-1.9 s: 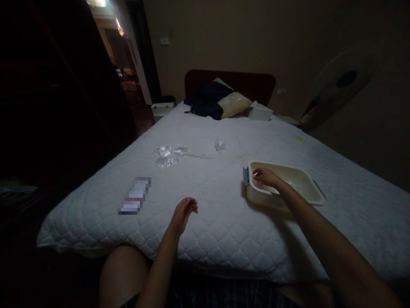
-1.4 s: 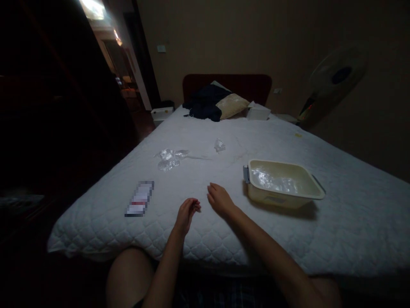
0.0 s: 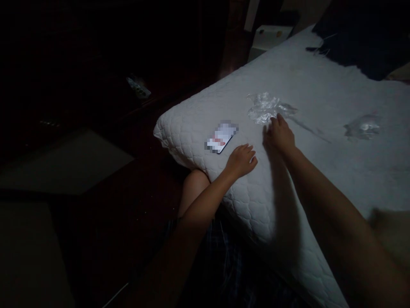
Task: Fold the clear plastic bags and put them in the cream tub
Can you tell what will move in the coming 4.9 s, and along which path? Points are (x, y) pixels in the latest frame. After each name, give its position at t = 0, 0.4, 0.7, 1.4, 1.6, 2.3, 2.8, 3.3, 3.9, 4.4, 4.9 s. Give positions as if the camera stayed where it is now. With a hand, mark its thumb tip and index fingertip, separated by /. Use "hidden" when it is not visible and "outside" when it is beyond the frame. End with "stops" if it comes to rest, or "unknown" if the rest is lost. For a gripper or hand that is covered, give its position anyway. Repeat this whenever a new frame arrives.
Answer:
clear plastic bag: (274, 117) (271, 124) (278, 135) (301, 185) (302, 182) (300, 183) (299, 182) (295, 186) (321, 194) (323, 193) (295, 183)
left hand: (255, 159)/(256, 155) (255, 158)/(255, 156) (255, 158)/(256, 156) (258, 160)/(259, 157) (275, 160)/(274, 162) (292, 179)/(289, 174) (282, 173)/(283, 168) (287, 171)/(280, 165) (290, 170)/(288, 169) (296, 189)/(295, 175) (283, 169)/(279, 170)
right hand: (266, 129)/(271, 119) (265, 137)/(267, 134) (273, 149)/(274, 152) (323, 190)/(321, 193) (320, 187)/(318, 188) (322, 189)/(323, 189) (327, 188)/(323, 188) (307, 194)/(308, 179) (322, 192)/(324, 190) (325, 195)/(320, 187) (333, 192)/(326, 188)

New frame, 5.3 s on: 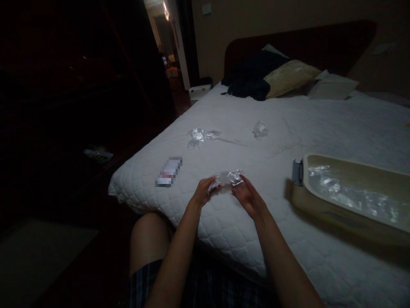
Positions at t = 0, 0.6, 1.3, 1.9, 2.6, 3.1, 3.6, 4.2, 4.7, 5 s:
clear plastic bag: (226, 181) (228, 190) (225, 184) (211, 193) (218, 197) (224, 193) (224, 190) (221, 205) (227, 198) (233, 195)
left hand: (215, 178)/(217, 183) (221, 181)/(221, 189) (221, 182)/(222, 181) (215, 178)/(215, 178) (228, 186)/(223, 187) (221, 181)/(221, 183) (210, 175)/(217, 177) (224, 186)/(223, 185) (223, 186)/(222, 182) (220, 182)/(221, 184)
right hand: (248, 182)/(241, 176) (234, 189)/(233, 188) (234, 187)/(229, 184) (250, 180)/(240, 177) (225, 193)/(228, 189) (236, 187)/(238, 186) (245, 185)/(244, 185) (231, 189)/(233, 190) (238, 186)/(237, 187) (246, 181)/(244, 185)

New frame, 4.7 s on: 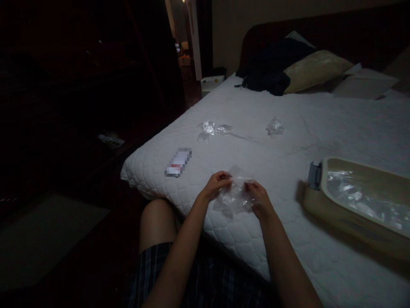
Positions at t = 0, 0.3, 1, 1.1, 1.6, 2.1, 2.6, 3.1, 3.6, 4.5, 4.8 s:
clear plastic bag: (235, 193) (241, 192) (239, 189) (240, 190) (240, 186) (240, 184) (243, 186) (239, 187) (236, 191) (242, 186) (240, 191)
left hand: (232, 181)/(231, 178) (230, 177)/(230, 179) (233, 182)/(227, 180) (232, 181)/(228, 181) (224, 173)/(226, 177) (231, 178)/(225, 177) (227, 176)/(225, 175) (227, 176)/(225, 173) (230, 178)/(225, 178) (220, 168)/(221, 173) (221, 169)/(226, 175)
right hand: (247, 183)/(246, 184) (256, 179)/(253, 182) (258, 179)/(252, 182) (259, 180)/(253, 182) (247, 186)/(249, 181) (252, 182)/(252, 180) (260, 179)/(257, 180) (250, 182)/(250, 181) (245, 184)/(246, 184) (259, 180)/(256, 177) (259, 179)/(256, 177)

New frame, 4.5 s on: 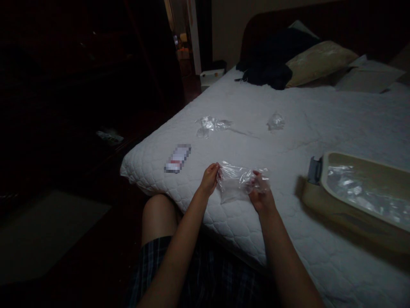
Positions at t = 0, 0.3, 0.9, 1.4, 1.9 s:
left hand: (219, 164)/(220, 168) (220, 165)/(226, 170) (223, 166)/(226, 169) (220, 164)/(224, 166) (227, 172)/(226, 166)

